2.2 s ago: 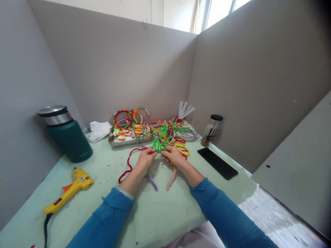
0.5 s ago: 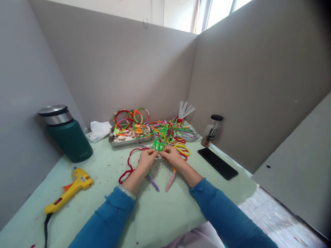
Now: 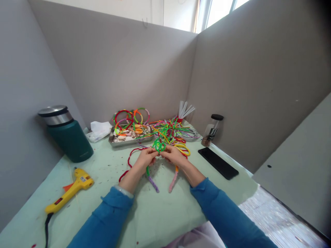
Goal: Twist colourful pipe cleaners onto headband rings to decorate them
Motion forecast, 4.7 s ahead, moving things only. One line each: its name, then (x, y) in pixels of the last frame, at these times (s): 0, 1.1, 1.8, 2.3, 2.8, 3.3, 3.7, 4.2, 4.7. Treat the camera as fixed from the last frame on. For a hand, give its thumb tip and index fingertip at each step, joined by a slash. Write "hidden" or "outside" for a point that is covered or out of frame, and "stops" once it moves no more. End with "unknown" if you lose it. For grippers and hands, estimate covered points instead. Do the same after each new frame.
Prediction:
right hand: (161, 153)/(163, 155) (161, 156)/(162, 155) (162, 148)/(163, 151) (164, 146)/(166, 148) (161, 152)/(164, 151) (160, 153)/(164, 154) stops

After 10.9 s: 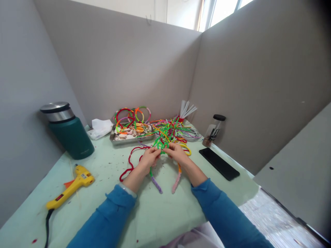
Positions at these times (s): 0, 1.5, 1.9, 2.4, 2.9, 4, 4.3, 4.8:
multicoloured headband with green pipe-cleaner loops: (162, 151) (163, 151) (163, 151) (163, 151) (165, 153) (171, 159) (172, 159) (168, 159)
left hand: (165, 149)/(159, 154) (164, 154)/(162, 153) (166, 153)/(162, 153) (166, 153)/(163, 153) (166, 151)/(162, 154) (168, 158)/(166, 161) (169, 159)/(167, 161) (168, 157)/(164, 159)
right hand: (163, 150)/(167, 152) (164, 153)/(165, 154) (164, 153)/(166, 152) (164, 153)/(166, 153) (169, 142)/(169, 148) (169, 157)/(168, 156) (170, 158)/(169, 156) (166, 155)/(171, 157)

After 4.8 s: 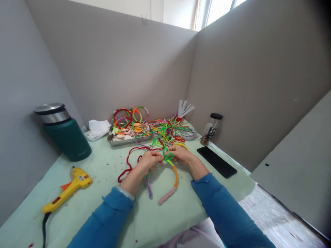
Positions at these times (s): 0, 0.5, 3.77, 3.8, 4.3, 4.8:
multicoloured headband with green pipe-cleaner loops: (167, 158) (164, 154) stops
left hand: (167, 157)/(162, 159) (165, 155)/(163, 154) (161, 155)/(160, 156) (161, 155)/(160, 156) (162, 149)/(158, 154) (165, 153)/(161, 155)
right hand: (164, 155)/(170, 156) (164, 156)/(164, 155) (160, 150)/(161, 151) (159, 150)/(161, 151) (162, 147)/(162, 149) (161, 149)/(165, 152)

